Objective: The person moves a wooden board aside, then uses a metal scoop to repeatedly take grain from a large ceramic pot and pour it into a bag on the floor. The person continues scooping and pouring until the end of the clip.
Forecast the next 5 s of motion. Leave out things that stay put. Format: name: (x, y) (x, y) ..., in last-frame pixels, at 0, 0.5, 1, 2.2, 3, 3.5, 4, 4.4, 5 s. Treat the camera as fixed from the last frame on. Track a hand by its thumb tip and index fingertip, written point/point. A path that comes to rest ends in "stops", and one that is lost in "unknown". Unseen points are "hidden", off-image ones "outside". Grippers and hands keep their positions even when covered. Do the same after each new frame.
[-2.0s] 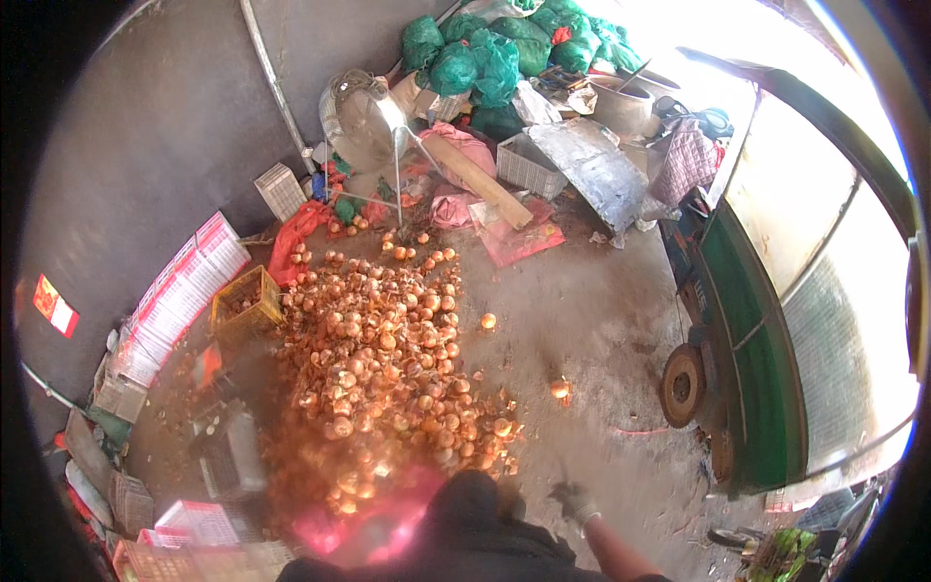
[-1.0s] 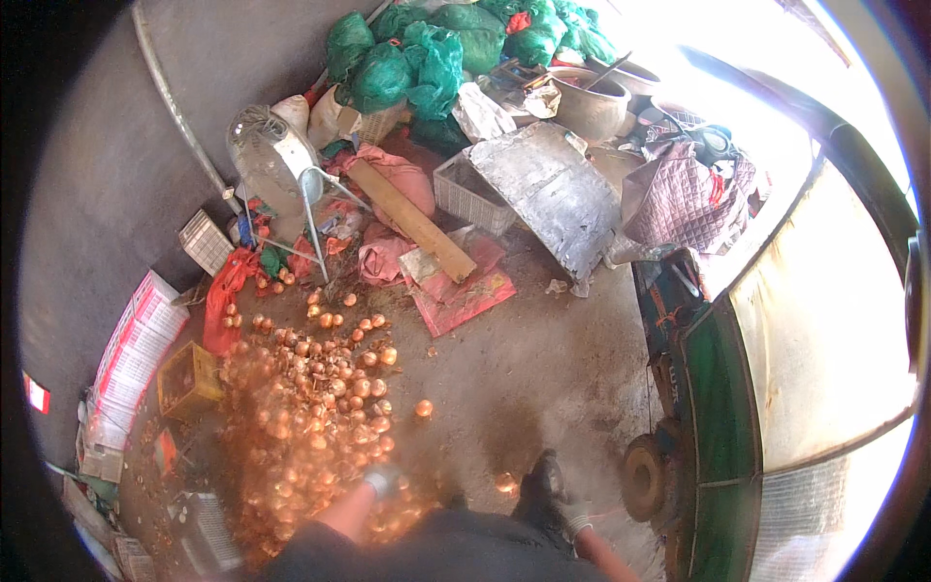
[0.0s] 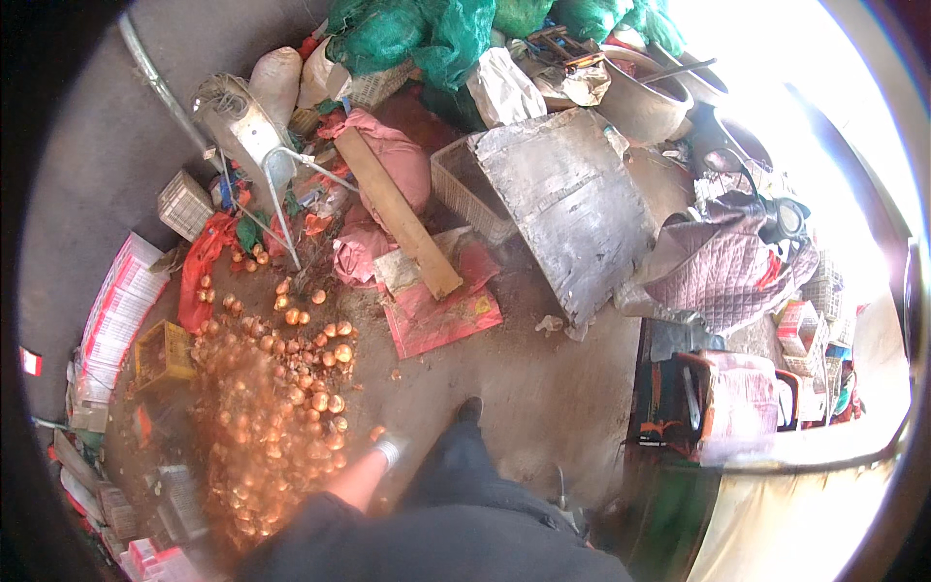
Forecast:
weathered plywood board: (566, 207) (566, 207) (566, 207) (537, 229) (541, 239) (530, 206) (487, 208) (520, 209) (517, 212)
small curved knife: (560, 487) (591, 408) (642, 346) hidden (565, 343) (574, 372) (579, 342) (569, 300) (595, 299)
left hand: (404, 442)/(407, 445) (391, 419)/(393, 417) (468, 359)/(463, 363) (495, 227)/(497, 230) (557, 312)/(555, 320) (482, 192)/(475, 192) (409, 157)/(395, 155) (497, 293)/(498, 299) (520, 279)/(524, 286)
right hand: (550, 502)/(550, 500) (576, 430)/(574, 428) (631, 364)/(630, 363) (545, 392)/(542, 398) (558, 351)/(557, 355) (565, 379)/(565, 380) (567, 347)/(567, 350) (560, 312)/(558, 313) (579, 367)/(577, 368)

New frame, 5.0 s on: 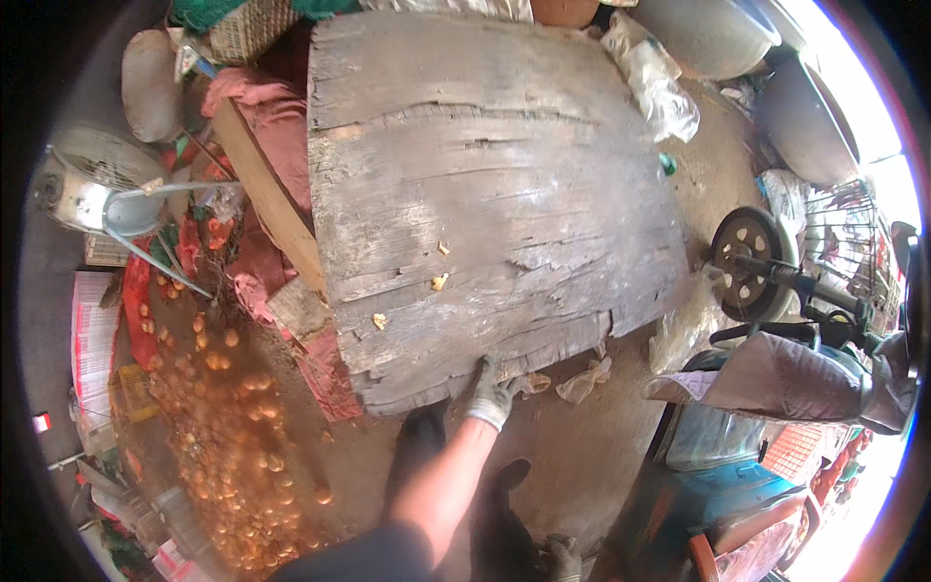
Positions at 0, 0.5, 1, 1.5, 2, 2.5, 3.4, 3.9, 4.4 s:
weathered plywood board: (487, 204) (368, 200) (340, 13) outside outside outside outside stops
small curved knife: (600, 483) (640, 496) (871, 383) (891, 208) hidden (814, 176) (775, 125) (816, 200) hidden
crumpled white sack: (451, 7) (451, 7) (451, 7) (451, 7) (451, 7) (451, 7) (515, 85) (510, 102) (505, 116)
left hand: (484, 353)/(495, 353) (208, 400)/(242, 383) unknown
right hand: (548, 544)/(547, 540) (600, 518)/(609, 505) (788, 449)/(815, 385) (870, 225)/(847, 208) unknown

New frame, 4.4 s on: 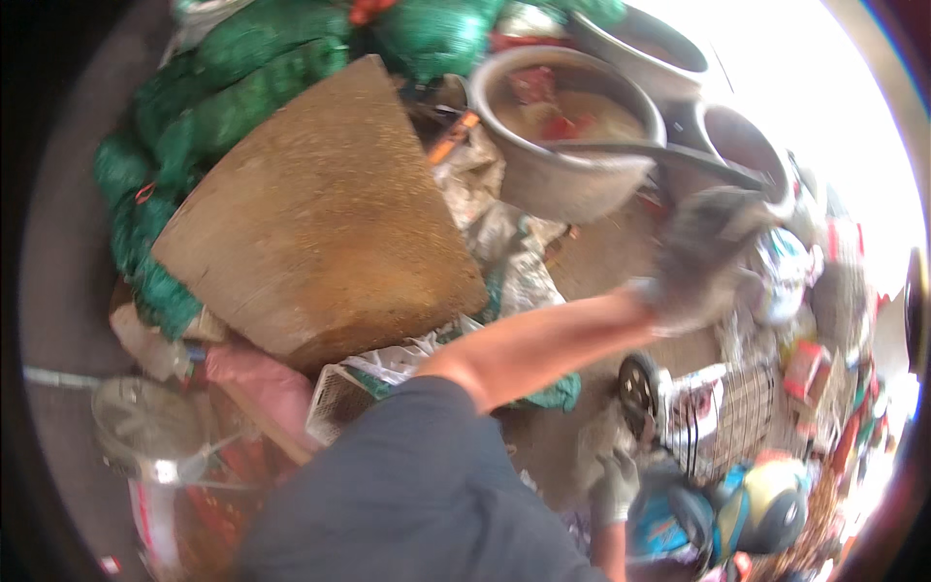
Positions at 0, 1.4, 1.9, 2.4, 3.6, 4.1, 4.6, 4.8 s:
small curved knife: hidden (639, 440) (636, 379) (619, 294) (667, 195) (706, 142) (682, 123) (666, 120)
long wooden stick: (658, 151) hidden hidden hidden (434, 22) (426, 23) (514, 45) (514, 45)
right hand: (610, 457)/(616, 448) (610, 456)/(614, 449) (606, 400)/(608, 393) (602, 320)/(599, 316) (665, 203)/(661, 207) (699, 149)/(696, 153) (683, 132)/(681, 140) (669, 130)/(666, 137)

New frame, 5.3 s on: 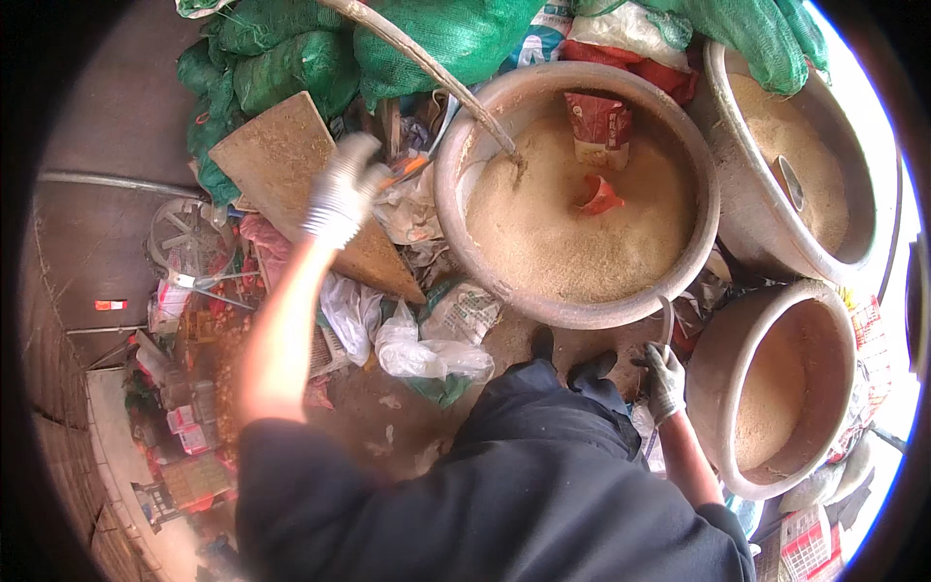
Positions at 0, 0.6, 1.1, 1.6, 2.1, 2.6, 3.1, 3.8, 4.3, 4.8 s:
small curved knife: (666, 323) (659, 370) (667, 359) (666, 346) (716, 333) (628, 282) (665, 293) (649, 239) (580, 250) (466, 229)
left hand: (383, 166)/(378, 143) (503, 274)/(496, 256) (532, 317)/(544, 294) (525, 309)/(525, 283) (469, 244)/(476, 233) (506, 294)/(509, 280) (515, 283)/(512, 279) (608, 316)/(610, 288) (550, 274)/(567, 277) (453, 252)/(447, 242)
right hand: (653, 348)/(649, 347) (639, 389)/(635, 388) (645, 382)/(644, 384) (648, 366)/(645, 365) (692, 351)/(690, 351) (611, 301)/(609, 305) (647, 308)/(643, 311) (624, 264)/(613, 266) (552, 276)/(542, 268) (556, 307)/(551, 305)

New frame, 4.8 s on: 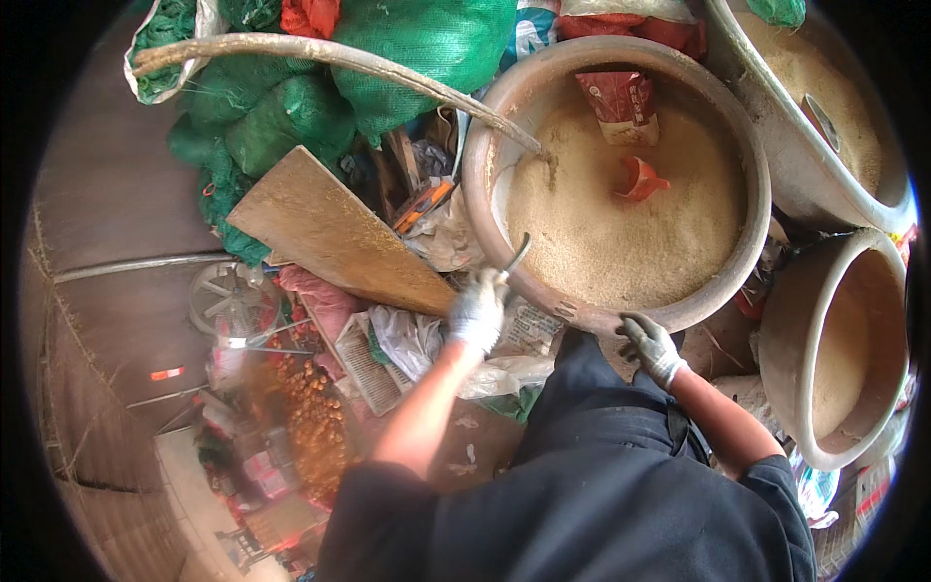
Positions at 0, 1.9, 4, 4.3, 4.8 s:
small curved knife: (514, 258) (558, 319) (511, 278) (455, 175) (543, 326)
left hand: (504, 286)/(496, 275) (529, 338)/(533, 348) (490, 284)/(501, 292) (447, 187)/(447, 186) (511, 341)/(518, 343)
right hand: (624, 324)/(618, 319) (639, 353)/(632, 351) (620, 397)/(615, 392) (626, 397)/(623, 391) (612, 389)/(607, 385)

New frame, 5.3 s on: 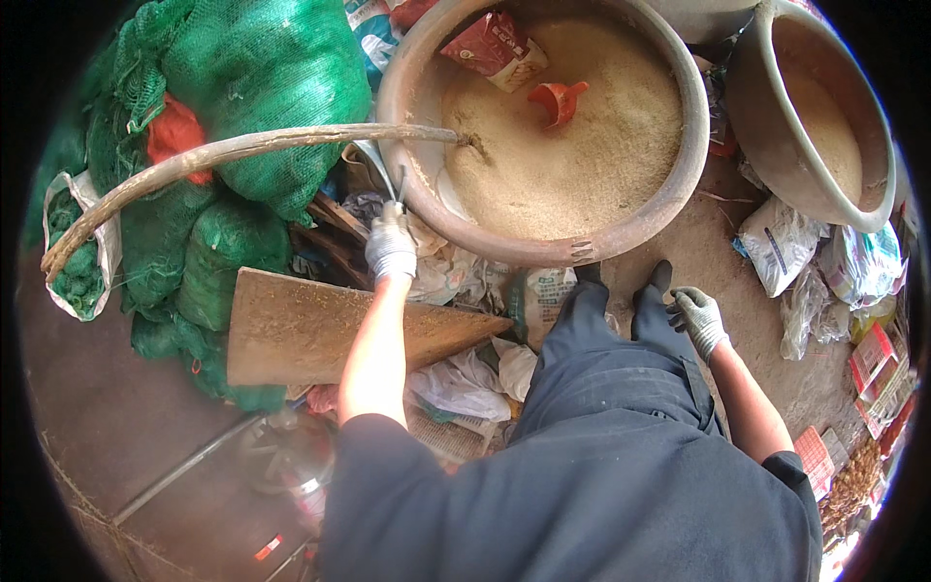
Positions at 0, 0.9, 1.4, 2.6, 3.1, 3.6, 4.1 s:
small curved knife: (400, 188) (397, 185) (488, 266) (480, 256) (451, 242) (447, 237) (532, 271)
left hand: (402, 212)/(394, 209) (397, 210)/(394, 209) (496, 279)/(492, 270) (473, 277)/(483, 278) (451, 260)/(449, 250) (440, 248)/(449, 256) (525, 304)/(521, 291)

